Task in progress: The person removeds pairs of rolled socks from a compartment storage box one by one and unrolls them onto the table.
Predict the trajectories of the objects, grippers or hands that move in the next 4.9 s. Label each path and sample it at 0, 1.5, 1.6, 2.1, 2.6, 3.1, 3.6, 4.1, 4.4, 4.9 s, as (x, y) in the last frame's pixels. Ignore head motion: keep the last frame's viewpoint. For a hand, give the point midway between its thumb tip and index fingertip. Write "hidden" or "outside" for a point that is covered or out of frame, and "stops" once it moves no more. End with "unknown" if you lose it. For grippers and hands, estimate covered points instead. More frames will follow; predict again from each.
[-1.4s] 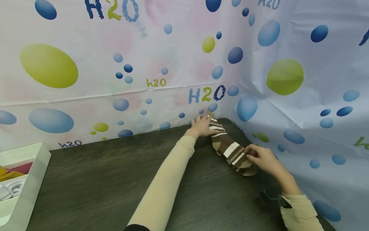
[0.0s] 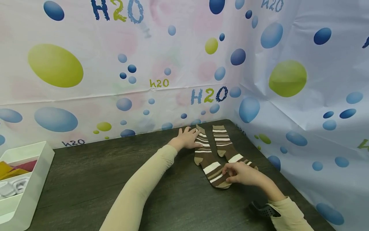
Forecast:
left hand: (201, 138) (205, 143) (205, 143) (199, 138) (184, 141) (158, 149) (123, 165) (90, 176) (69, 184) (20, 201)
right hand: (224, 178) (223, 177) (223, 176) (219, 169) (210, 160) (192, 159) (175, 167) (163, 168) (154, 171) (133, 177)

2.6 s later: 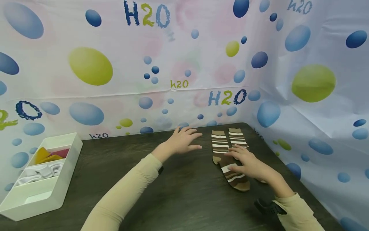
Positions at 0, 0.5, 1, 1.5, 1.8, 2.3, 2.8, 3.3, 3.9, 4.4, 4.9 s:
left hand: (202, 141) (177, 147) (145, 160) (115, 167) (98, 172) (60, 183) (36, 192) (29, 201) stops
right hand: (226, 161) (209, 159) (191, 166) (181, 166) (172, 167) (153, 172) (132, 177) (107, 185) (80, 184) (58, 172) (46, 170)

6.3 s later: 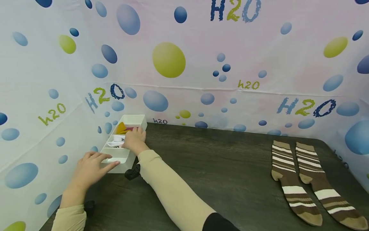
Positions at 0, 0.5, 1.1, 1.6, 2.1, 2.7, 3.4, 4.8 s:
white sock with black stripes: (116, 141) (118, 140) (118, 137) (117, 133) (124, 132) (144, 136) (164, 139) (210, 161)
white sock with black stripes: (116, 142) (118, 142) (118, 139) (117, 135) (124, 134) (144, 138) (164, 141) (210, 163)
right hand: (123, 144) (125, 144) (125, 141) (124, 135) (130, 134) (150, 138) (171, 140) (216, 161)

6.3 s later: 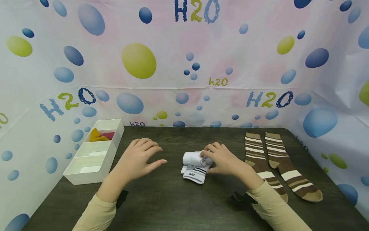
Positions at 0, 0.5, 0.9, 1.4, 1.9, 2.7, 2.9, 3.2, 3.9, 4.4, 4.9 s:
white sock with black stripes: (195, 165) (195, 165) (195, 165) (196, 164) (197, 163) (195, 162) (191, 162) (185, 161) stops
white sock with black stripes: (194, 167) (195, 167) (195, 166) (196, 165) (197, 164) (196, 163) (192, 163) (187, 162) stops
left hand: (163, 157) (187, 167) (192, 179) (193, 185) (191, 184) (181, 172) (176, 170) (170, 167) (172, 165) (177, 158) (182, 154)
right hand: (203, 165) (201, 163) (198, 160) (195, 155) (196, 152) (201, 149) (200, 149) (198, 152) (195, 151) (198, 161) (194, 169)

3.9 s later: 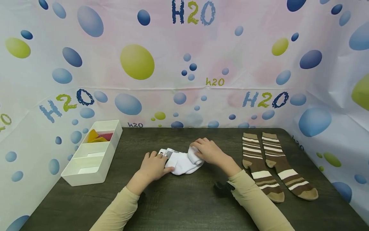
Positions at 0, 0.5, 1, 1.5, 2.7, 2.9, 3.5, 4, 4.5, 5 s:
white sock with black stripes: (182, 162) (182, 162) (182, 161) (182, 162) (186, 165) (187, 165) (188, 166) (189, 166) (198, 165) (211, 164)
white sock with black stripes: (183, 164) (183, 165) (184, 162) (182, 164) (185, 166) (185, 167) (185, 167) (188, 166) (197, 165) (211, 165)
left hand: (170, 165) (175, 158) (180, 154) (182, 153) (186, 151) (186, 151) (186, 151) (188, 150) (196, 149) (210, 149)
right hand: (192, 151) (196, 160) (192, 168) (185, 166) (193, 184) (194, 185) (196, 191) (198, 200) (206, 199) (219, 196)

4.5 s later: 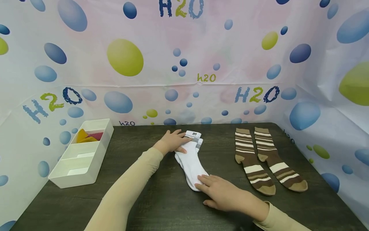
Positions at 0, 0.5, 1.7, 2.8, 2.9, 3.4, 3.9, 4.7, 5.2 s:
white sock with black stripes: (190, 162) (204, 160) (223, 158) (221, 155) (221, 155) (222, 155) (223, 154) (218, 152) (206, 153)
white sock with black stripes: (188, 163) (203, 163) (225, 159) (232, 147) stops
left hand: (189, 146) (203, 145) (220, 143) (216, 140) (216, 140) (219, 141) (219, 139) (213, 134) (202, 135)
right hand: (199, 196) (211, 192) (230, 185) (228, 184) (228, 183) (228, 183) (229, 182) (225, 181) (211, 184)

